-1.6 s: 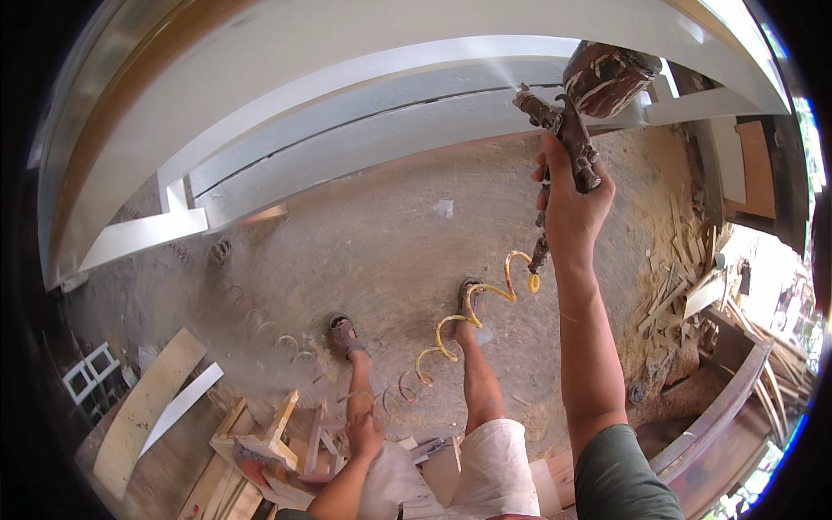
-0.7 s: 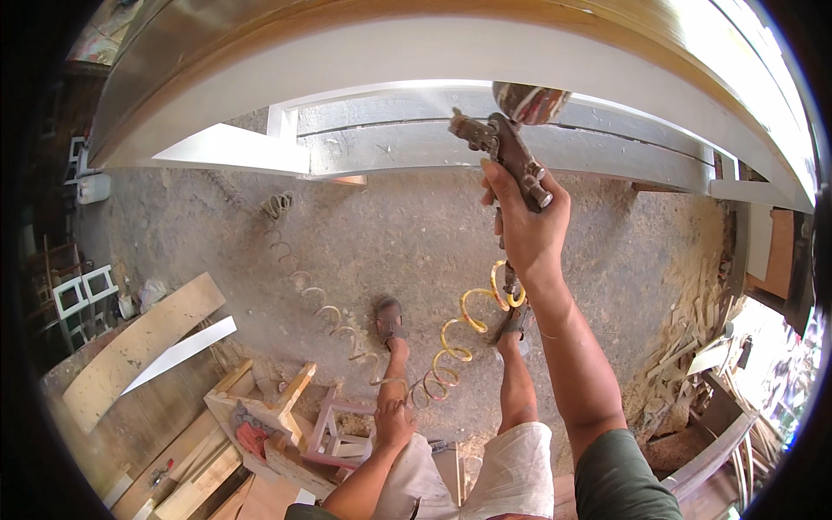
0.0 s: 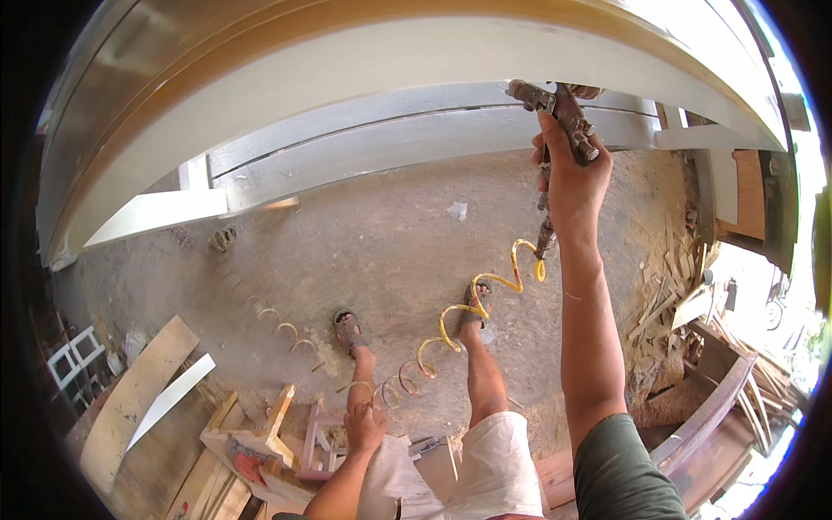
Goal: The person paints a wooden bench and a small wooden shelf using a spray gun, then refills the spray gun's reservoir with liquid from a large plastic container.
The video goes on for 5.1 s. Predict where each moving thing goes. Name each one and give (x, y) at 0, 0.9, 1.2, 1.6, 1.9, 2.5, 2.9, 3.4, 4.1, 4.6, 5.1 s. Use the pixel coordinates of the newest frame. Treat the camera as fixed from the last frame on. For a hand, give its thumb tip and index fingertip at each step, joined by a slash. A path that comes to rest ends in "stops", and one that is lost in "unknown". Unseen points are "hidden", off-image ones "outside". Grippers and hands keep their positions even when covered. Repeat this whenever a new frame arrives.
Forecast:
metal spray gun with paint cup: (566, 110) (695, 146) (672, 213) (633, 363) outside outside outside outside outside outside outside
yellow coiled air hose: (449, 328) (543, 304) (532, 318) (416, 362) (361, 363) (312, 386) (313, 405) (341, 435) (360, 439) (357, 436) (354, 427)
round paint cup lid: hidden hidden (719, 191) (678, 331) (686, 492) hidden outside outside outside outside outside
left hand: (387, 422)/(374, 406) (394, 416)/(380, 402) (392, 414)/(378, 399) (355, 375)/(339, 363) (319, 335)/(309, 324) (258, 370)/(257, 365) (319, 432)/(313, 418) (331, 453)/(323, 439) (345, 449)/(335, 438) (322, 441)/(315, 429) (324, 444)/(318, 434)
right hand: (543, 119)/(541, 128) (682, 143)/(676, 149) (657, 214)/(652, 211) (615, 388)/(617, 376) outside outside outside outside outside outside outside

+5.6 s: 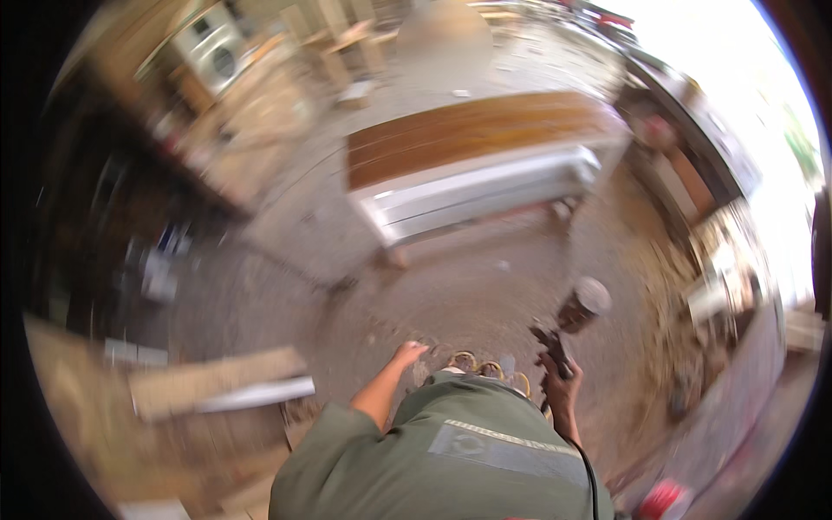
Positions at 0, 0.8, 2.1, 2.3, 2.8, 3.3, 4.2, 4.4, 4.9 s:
metal spray gun with paint cup: (556, 342) (475, 313) (460, 353) (436, 352) (357, 317) (284, 309) (339, 310) (353, 313) (390, 307)
yellow coiled air hose: (459, 360) (410, 365) (382, 373) (364, 380) (330, 354) (278, 348) (314, 341) (324, 333) (363, 324)
long paint-stained plywood board: (214, 381) (214, 381) (214, 381) (214, 381) (214, 381) (205, 383) (209, 368) (162, 368) (94, 194)
round paint cup lid: (593, 295) (498, 260) (499, 312) (460, 304) (345, 266) (268, 264) (333, 265) (347, 271) (389, 263)
left hand: (428, 347)/(422, 351) (407, 420)/(409, 432) (387, 332)/(385, 331) (363, 340)/(363, 349) (249, 390)/(256, 398) (147, 401)/(141, 413) (150, 366)/(152, 372) (95, 371)/(97, 373) (67, 339)/(69, 340)
right hand: (546, 357)/(545, 356) (471, 331)/(470, 331) (450, 369)/(450, 369) (431, 366)/(433, 366) (357, 328)/(362, 322) (287, 321)/(290, 317) (338, 327)/(342, 321) (349, 329)/(353, 323) (388, 324)/(393, 313)

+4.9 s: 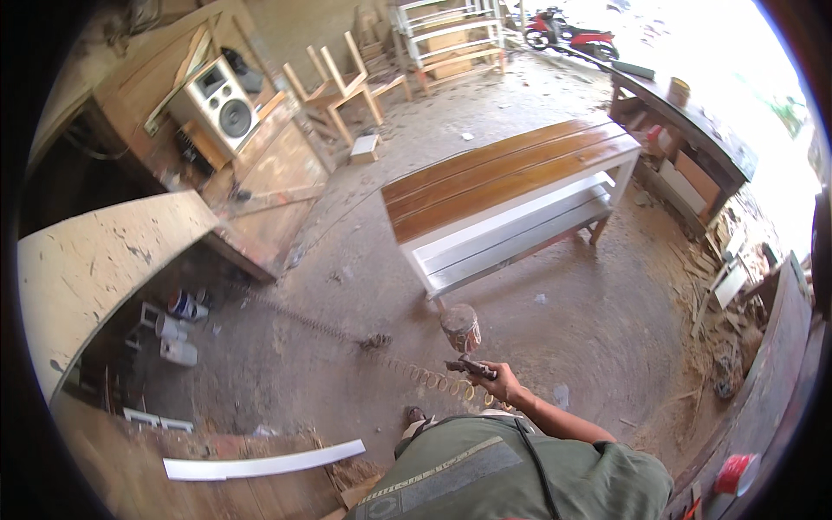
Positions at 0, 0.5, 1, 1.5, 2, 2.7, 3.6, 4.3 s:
metal spray gun with paint cup: (468, 361) (528, 353) (550, 345) (530, 333) (510, 315) (515, 313) (505, 317) (539, 319)
yellow coiled air hose: (442, 383) (488, 384) (486, 362) hidden hidden (410, 325) (408, 321) (492, 349)
long paint-stained plywood board: (104, 266) (295, 55) (507, 102) (475, 112) (492, 185) (510, 210) (516, 204) (755, 231)
round paint cup lid: (459, 318) (539, 310) (574, 307) (551, 295) (523, 277) (534, 278) (527, 282) (572, 288)
left hand: (93, 432)/(95, 431) (82, 207)/(93, 197) (338, 52)/(353, 50) (333, 88)/(348, 86) (347, 205)/(360, 204) (376, 245)/(382, 248) (389, 239)/(396, 244) (374, 230)/(368, 237)
right hand: (470, 379)/(470, 366) (525, 372)/(526, 361) (539, 361)/(543, 354) (518, 349)/(527, 341) (503, 332)/(511, 322) (506, 329)/(512, 322) (497, 331)/(503, 325) (525, 331)/(533, 327)

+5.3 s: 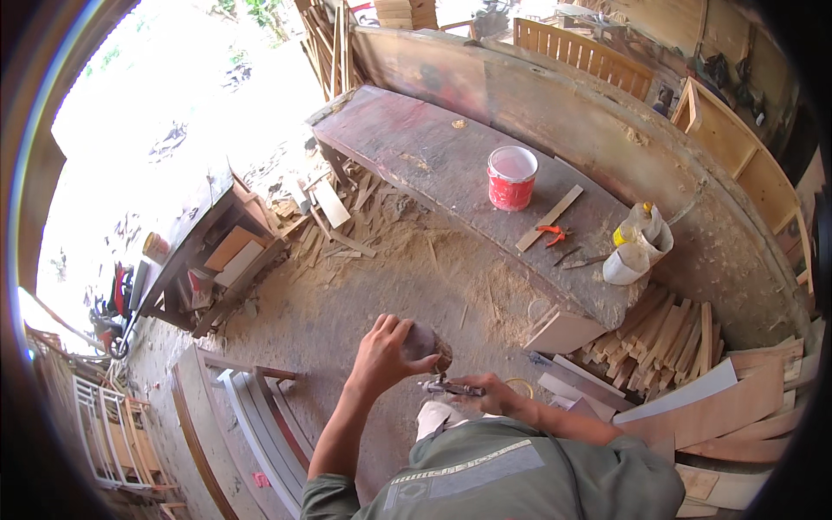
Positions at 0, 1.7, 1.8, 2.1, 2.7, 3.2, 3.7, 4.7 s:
metal spray gun with paint cup: (442, 381) (513, 236) (513, 234) (503, 205) (488, 181) (498, 212) (516, 255) (316, 302)
yellow coiled air hose: (517, 386) (481, 267) (481, 267) (480, 259) (481, 251) (477, 263) (483, 272) (429, 397)
red and white plastic bucket: (512, 178) (507, 111) (507, 105) (498, 62) (480, 23) (479, 91) (495, 153) (374, 247)
round paint cup lid: (416, 341) (451, 187) (451, 187) (451, 187) (451, 187) (451, 187) (451, 187) hidden
left hand: (436, 354)/(409, 325) (488, 132)/(486, 131) (487, 128)/(486, 126) (479, 103)/(482, 94) (461, 82)/(465, 68) (446, 124)/(445, 124) (484, 192)/(482, 198) (419, 409)/(419, 413)
right hand: (456, 402)/(448, 383) (510, 248)/(513, 243) (509, 245)/(512, 240) (500, 216)/(501, 211) (485, 192)/(485, 186) (497, 226)/(499, 217) (516, 269)/(518, 252) (329, 313)/(329, 311)

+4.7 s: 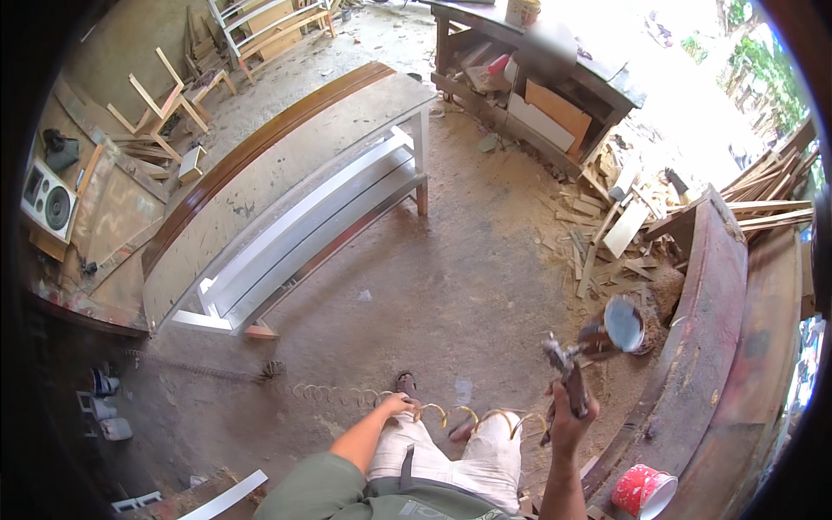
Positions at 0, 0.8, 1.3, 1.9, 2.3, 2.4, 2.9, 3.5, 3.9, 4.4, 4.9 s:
metal spray gun with paint cup: (572, 360) (469, 217) (453, 196) (365, 216) (314, 254) (303, 258) (255, 297) (268, 279) (317, 247) (368, 211) (417, 177)
yellow coiled air hose: (429, 412) (397, 324) (385, 313) (376, 319) (366, 325) (362, 327) (345, 337) (346, 332) (360, 319) (371, 311) (378, 307)
left hand: (413, 404)/(408, 398) (385, 325)/(385, 321) (387, 320)/(377, 310) (380, 323)/(364, 315) (370, 330)/(356, 324) (366, 332)/(352, 326) (353, 336)/(348, 340) (352, 333)/(347, 336) (363, 323)/(355, 321) (374, 317)/(362, 313) (374, 315)/(364, 310)
right hand: (557, 388)/(559, 384) (462, 231)/(465, 227) (446, 204)/(448, 199) (359, 226)/(362, 222) (312, 265)/(314, 259) (302, 271)/(302, 261) (259, 309)/(257, 301) (270, 291)/(267, 280) (312, 258)/(317, 252) (361, 221)/(366, 217) (407, 185)/(411, 180)

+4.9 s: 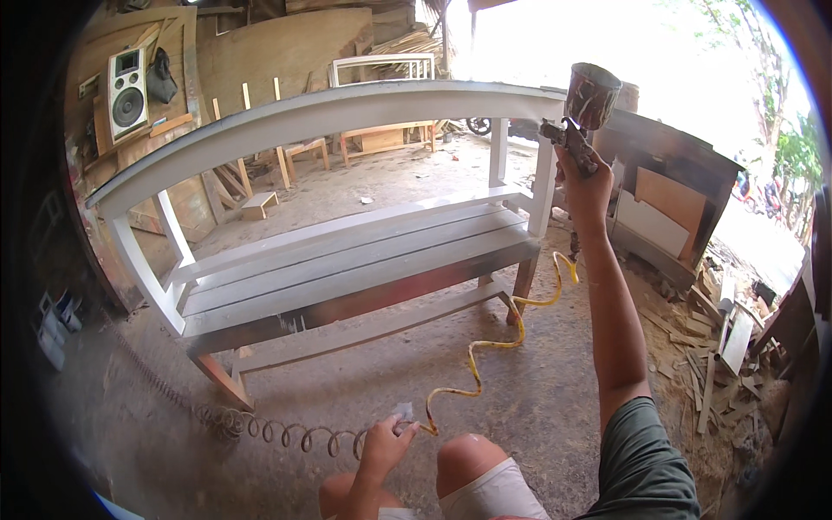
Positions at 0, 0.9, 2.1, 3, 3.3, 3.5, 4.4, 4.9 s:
metal spray gun with paint cup: (577, 138) (605, 137) (292, 166) (170, 191) (290, 150) (392, 133) (588, 131) (609, 134)
yellow coiled air hose: (429, 416) (442, 413) (392, 431) (364, 437) (384, 432) (401, 428) (438, 421) (451, 419)
left hand: (419, 426)/(401, 416) (425, 425)/(412, 417) (385, 441)/(384, 442) (359, 439)/(356, 446) (386, 439)/(380, 440) (401, 436)/(386, 438) (425, 426)/(406, 417) (426, 427)/(413, 413)
right hand: (561, 148)/(564, 152) (591, 144)/(594, 150) (279, 200)/(291, 198) (164, 220)/(180, 215) (281, 178)/(300, 183) (378, 159)/(390, 162) (574, 141)/(577, 153) (595, 139)/(601, 135)

